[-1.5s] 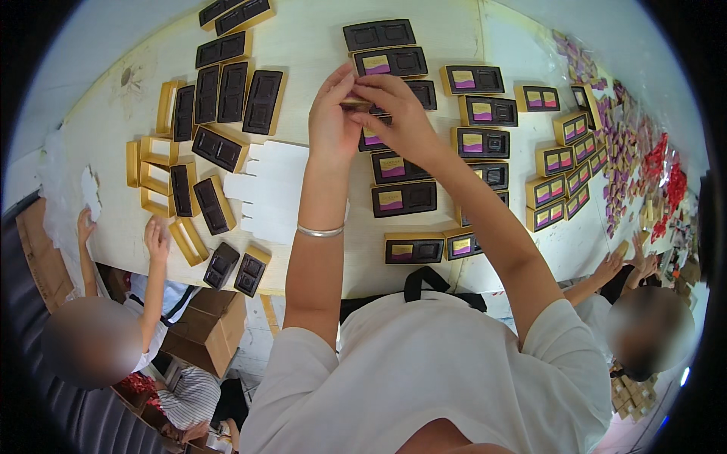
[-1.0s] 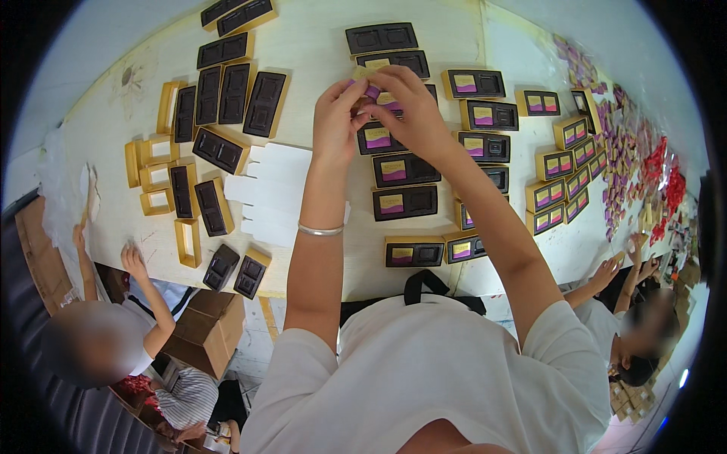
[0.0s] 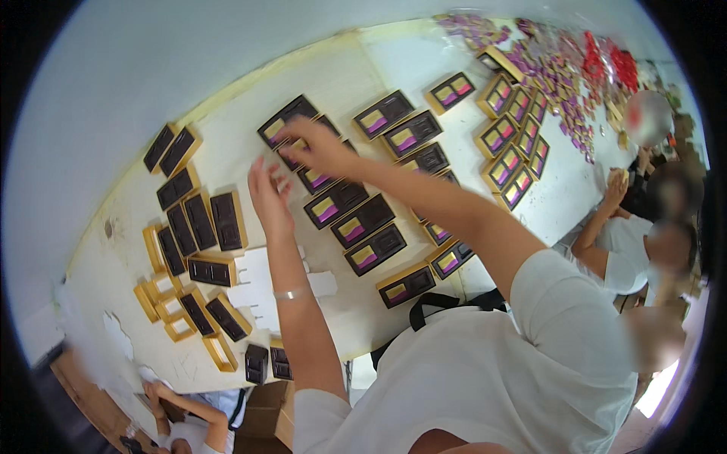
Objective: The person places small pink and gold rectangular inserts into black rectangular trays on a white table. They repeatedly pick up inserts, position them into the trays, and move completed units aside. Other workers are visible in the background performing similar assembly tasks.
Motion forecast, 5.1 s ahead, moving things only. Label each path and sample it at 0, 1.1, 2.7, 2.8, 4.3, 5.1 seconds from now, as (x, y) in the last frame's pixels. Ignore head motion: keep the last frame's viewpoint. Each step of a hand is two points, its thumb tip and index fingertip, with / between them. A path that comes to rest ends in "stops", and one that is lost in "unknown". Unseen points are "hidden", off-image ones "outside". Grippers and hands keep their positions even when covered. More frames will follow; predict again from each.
bunch of pink and gold inserts: hidden hidden (576, 79) (578, 80) (485, 242) (448, 234)
red ribbon loop: hidden hidden hidden hidden (434, 241) (409, 238)
left hand: (263, 166)/(267, 158) (572, 167)/(565, 156) (574, 64)/(581, 72) (575, 65)/(581, 74) (480, 208)/(488, 209) (451, 221)/(444, 196)
right hand: (288, 155)/(284, 144) (562, 98)/(562, 90) (576, 71)/(573, 75) (579, 71)/(576, 75) (525, 207)/(522, 201) (489, 225)/(484, 218)

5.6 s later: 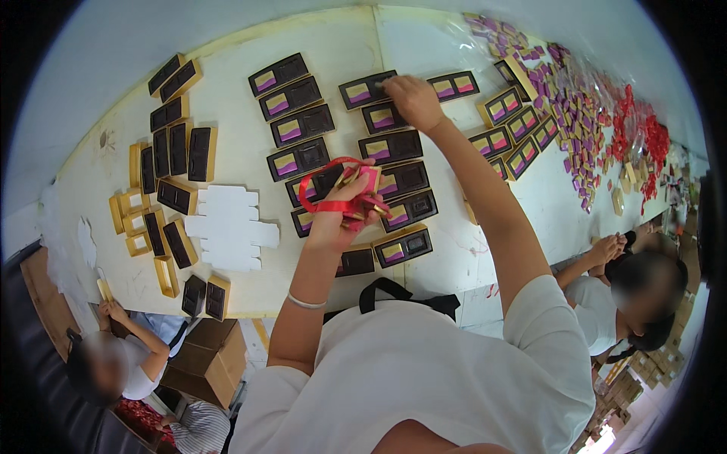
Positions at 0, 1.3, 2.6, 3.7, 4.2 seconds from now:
bunch of pink and gold inserts: (363, 199) (393, 206) (384, 182) (365, 184) (373, 177)
red ribbon loop: (324, 191) (393, 159) hidden hidden hidden
left hand: (362, 174)/(371, 164) (385, 173)/(422, 173) (389, 163)/(396, 156) (367, 162)/(373, 160) (365, 149)/(381, 151)
right hand: (394, 94)/(386, 83) (440, 159)/(432, 164) (420, 184)/(414, 177) (414, 121)/(410, 115) (402, 119)/(398, 114)

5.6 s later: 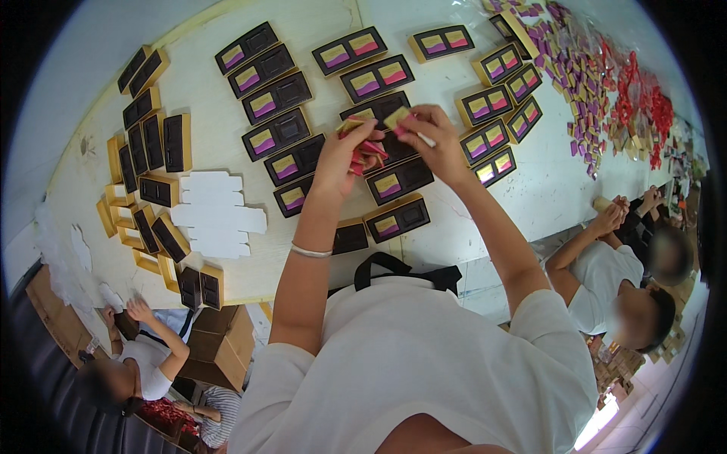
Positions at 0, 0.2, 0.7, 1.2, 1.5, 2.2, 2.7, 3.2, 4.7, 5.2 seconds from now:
bunch of pink and gold inserts: (363, 148) (353, 150) (355, 151) (358, 158) (384, 187) (354, 177) (373, 194) (377, 234) hidden hidden
left hand: (369, 123)/(373, 125) (350, 121)/(359, 123) (340, 116)/(363, 123) (338, 118)/(372, 129) (380, 150)/(398, 164) (360, 156)/(359, 163) (357, 153)/(390, 172) (398, 200)/(389, 230) (381, 197)/(367, 169) (382, 197)/(370, 183)
right hand: (401, 140)/(398, 125) (393, 121)/(391, 112) (385, 116)/(394, 111) (385, 121)/(385, 114) (402, 158)/(400, 146) (395, 143)/(401, 132) (390, 176)/(397, 155) (418, 213)/(415, 204) (422, 184)/(415, 172) (405, 174)/(414, 170)

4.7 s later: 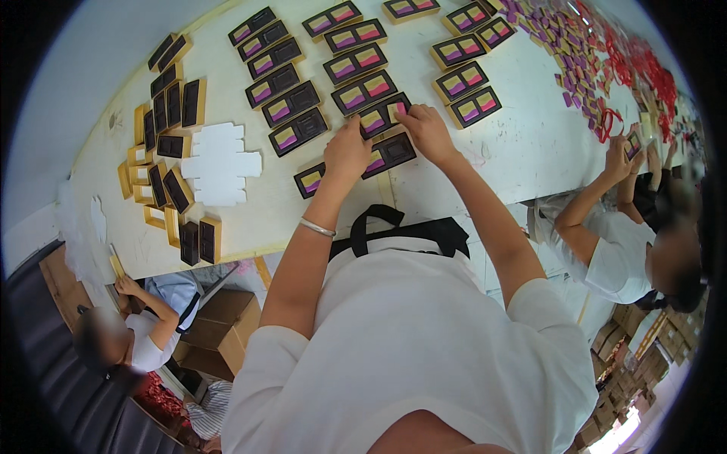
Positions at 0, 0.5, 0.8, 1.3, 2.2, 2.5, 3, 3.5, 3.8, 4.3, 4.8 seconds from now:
black tray with gold sides: (383, 116) (381, 115) (382, 115) (328, 109) stops
bunch of pink and gold inserts: hidden hidden hidden (364, 161) (362, 186) (361, 194) (339, 203) (328, 193) (316, 199) (307, 195) (298, 171)
left hand: (369, 142)/(355, 117) (369, 142)/(357, 129) (371, 134)/(358, 125) (366, 122)/(379, 129) (378, 158)/(381, 167) (384, 163)/(380, 180) (359, 170)/(360, 189) (324, 156)/(329, 171) (305, 163)/(314, 173) (326, 183)/(325, 191) (313, 170)/(305, 168)
right hand: (408, 128)/(400, 118) (391, 121)/(398, 115) (396, 116)/(401, 112) (387, 153)/(382, 142) (400, 194)/(398, 170) (398, 198)/(393, 173) (400, 161)/(399, 157) (398, 154)/(394, 149) (356, 199)/(353, 188) (341, 187)/(333, 174) (324, 163)/(319, 150)

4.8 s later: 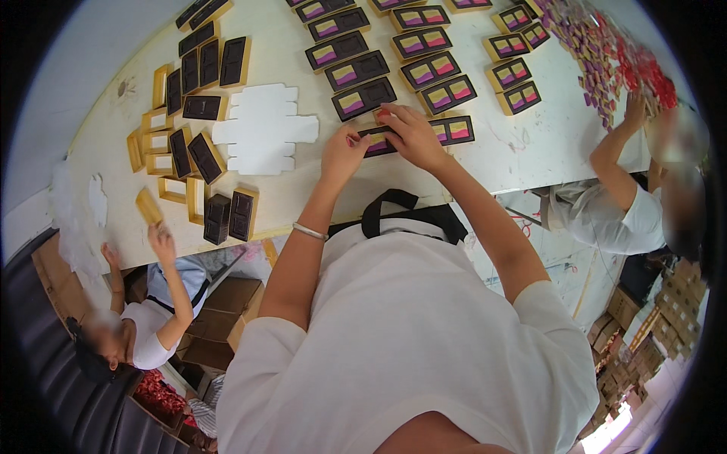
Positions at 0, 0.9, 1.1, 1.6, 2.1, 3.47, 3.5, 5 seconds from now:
black tray with gold sides: (381, 141) (390, 153) (390, 153) (387, 149) (387, 152) (394, 161) stops
bunch of pink and gold inserts: (352, 140) (349, 141) (360, 160) (356, 163) (352, 166) (337, 134) (337, 134) hidden
left hand: (370, 139)/(359, 138) (362, 137)/(353, 132) (379, 143)/(379, 146) (377, 170)/(359, 142) (363, 141)/(362, 137) (329, 97)/(344, 105) (329, 97)/(344, 104) (367, 103)/(343, 75)
right hand: (387, 132)/(385, 118) (376, 127)/(377, 118) (391, 156)/(386, 145) (409, 158)/(406, 150) (400, 146)/(401, 142) (379, 103)/(377, 100) (378, 102)/(377, 99) (370, 76)/(368, 69)

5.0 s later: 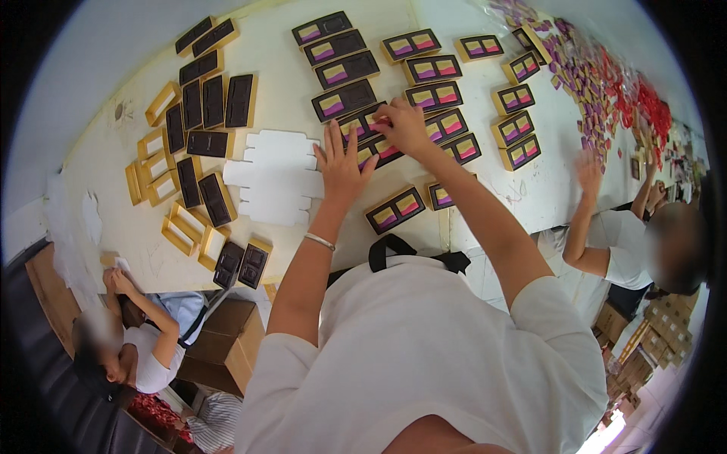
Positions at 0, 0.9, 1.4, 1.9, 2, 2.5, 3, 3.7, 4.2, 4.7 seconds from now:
black tray with gold sides: (411, 44) (411, 44) (411, 44) (409, 45) (400, 46) (502, 75) stops
black tray with gold sides: (433, 68) (433, 68) (433, 68) (428, 68) (420, 68) (512, 99) (506, 100) stops
black tray with gold sides: (434, 96) (478, 92) (504, 93) (529, 89) (526, 90) (538, 104) stops
black tray with gold sides: (441, 126) (485, 127) (559, 117) (559, 117) (559, 117) (559, 117) (559, 117) (559, 117) (559, 117) hidden
black tray with gold sides: (457, 152) (497, 153) (554, 146) (554, 146) (554, 146) (554, 146) (554, 146) hidden hidden hidden
black tray with gold sides: (452, 193) (452, 193) (473, 171) (533, 155) (533, 155) (533, 155) (533, 155) hidden hidden hidden
black tray with gold sides: (395, 210) (395, 210) (401, 190) (487, 144) stops
black tray with gold sides: (379, 152) (488, 135) (534, 132) (534, 132) (534, 132) (534, 132) (534, 132) (534, 132) (534, 132) hidden
black tray with gold sides: (362, 125) (425, 119) (503, 95) (503, 95) (503, 95) (521, 123) (509, 126) stops
bunch of pink and gold inserts: hidden hidden hidden hidden hidden hidden (600, 99) (598, 109) (596, 114) (591, 96)
right hand: (379, 128)/(378, 121) (434, 135)/(443, 110) (465, 173)/(466, 149) (517, 85)/(526, 64) (512, 66)/(520, 46) (559, 70)/(562, 59) (601, 97)/(606, 97) (595, 102)/(599, 95) (600, 109)/(597, 114) (587, 100)/(592, 97)

